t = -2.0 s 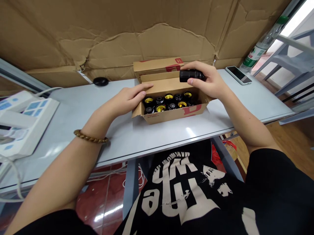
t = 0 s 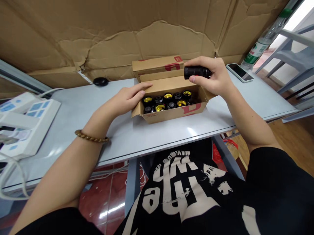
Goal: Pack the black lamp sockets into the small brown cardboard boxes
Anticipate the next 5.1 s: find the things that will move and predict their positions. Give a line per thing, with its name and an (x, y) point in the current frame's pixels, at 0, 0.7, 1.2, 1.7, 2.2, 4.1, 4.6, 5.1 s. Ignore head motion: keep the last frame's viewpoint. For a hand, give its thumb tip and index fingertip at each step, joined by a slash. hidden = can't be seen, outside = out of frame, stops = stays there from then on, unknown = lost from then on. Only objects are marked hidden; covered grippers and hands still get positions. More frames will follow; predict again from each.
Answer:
black lamp socket: (197, 72) (197, 85) (197, 92) (194, 91) (194, 94) hidden hidden hidden
left hand: (144, 91)/(150, 85) (146, 91)/(150, 85) (147, 91)/(148, 85) (144, 92)/(150, 85) (137, 83)/(140, 77) (155, 104)/(156, 97) (153, 103)/(158, 98) (155, 108)/(158, 99)

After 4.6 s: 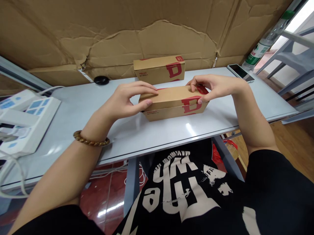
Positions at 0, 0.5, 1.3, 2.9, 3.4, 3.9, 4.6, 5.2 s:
small brown cardboard box: (174, 102) (173, 102) (163, 85) (163, 82) (164, 81) (163, 83) (167, 109) (164, 108)
small brown cardboard box: (159, 70) (159, 70) (159, 70) (159, 70) (157, 61) (156, 63) (162, 85) (160, 86)
left hand: (154, 102)/(159, 98) (156, 107)/(159, 99) (149, 91)/(152, 81) unknown
right hand: (196, 107)/(196, 93) (195, 109)/(198, 96) (188, 83)/(180, 81) (180, 67)/(175, 68) (191, 47)/(176, 61) (187, 51)/(174, 61) (197, 76)/(183, 82) (178, 58)/(177, 73)

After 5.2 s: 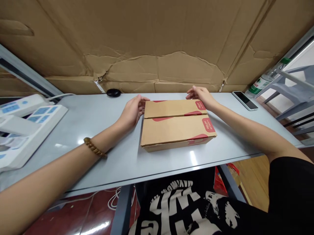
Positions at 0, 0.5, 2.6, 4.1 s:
left hand: (143, 94)/(148, 100) (154, 111)/(157, 107) (151, 113)/(155, 109) (150, 117)/(153, 111)
right hand: (191, 83)/(187, 94) (188, 103)/(186, 104) stops

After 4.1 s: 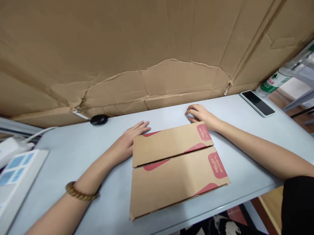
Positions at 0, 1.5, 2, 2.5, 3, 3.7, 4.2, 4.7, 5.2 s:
small brown cardboard box: (178, 181) (180, 176) (181, 174) (175, 190) (179, 168) (177, 188) (176, 168) (172, 158) (173, 154)
black lamp socket: hidden hidden hidden hidden hidden (211, 164) (209, 150) (205, 144) (213, 137)
left hand: (147, 142)/(150, 130) (165, 189)/(173, 176) (172, 188)/(180, 170) (156, 160)/(171, 146) (153, 138)/(161, 125) (121, 205)/(118, 211) (136, 184)/(129, 189) (137, 166)/(144, 145) (149, 142)/(149, 124)
right hand: (189, 118)/(185, 117) (199, 176)/(194, 173) (199, 183)/(185, 169) (199, 161)/(190, 158) (189, 142)/(189, 141) (227, 168)/(230, 170) (210, 158)/(212, 151) (205, 149)/(207, 143) (218, 144)/(216, 134)

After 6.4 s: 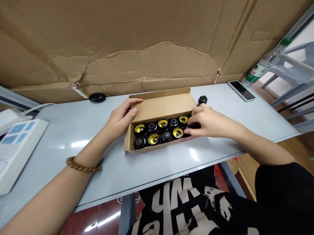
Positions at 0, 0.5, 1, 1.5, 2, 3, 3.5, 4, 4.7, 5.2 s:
black lamp socket: (189, 131) (215, 92) (208, 104) (205, 105) stops
black lamp socket: (184, 120) (184, 120) (184, 120) (184, 120) (185, 121) (188, 118) (216, 89) (214, 100) (209, 101) (209, 101)
black lamp socket: (178, 133) (178, 133) (178, 133) (178, 133) (178, 133) (178, 133) (178, 133) (178, 133) (184, 134) (187, 125)
right hand: (184, 130)/(192, 131) (216, 84)/(218, 91) (205, 99)/(207, 101) (181, 129)/(187, 128) (184, 124)/(188, 127) (193, 121)/(193, 120) (213, 90)/(215, 82) (208, 105)/(209, 101) (181, 130)/(193, 131) (190, 129)/(188, 127)

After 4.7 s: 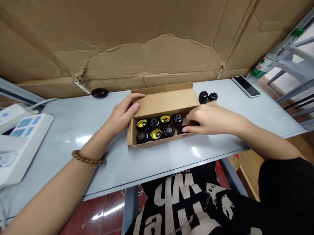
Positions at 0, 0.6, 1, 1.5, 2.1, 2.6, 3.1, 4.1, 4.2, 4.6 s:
black lamp socket: (186, 129) (189, 120) (206, 111) (220, 104) stops
black lamp socket: (178, 120) (178, 120) (178, 120) (178, 120) (178, 120) (223, 91) (220, 96) stops
black lamp socket: (165, 120) (165, 120) (165, 120) (165, 120) (165, 120) (165, 120) (165, 120) (189, 92) (203, 72) (242, 60)
right hand: (183, 126)/(196, 127) (193, 125)/(190, 123) unknown

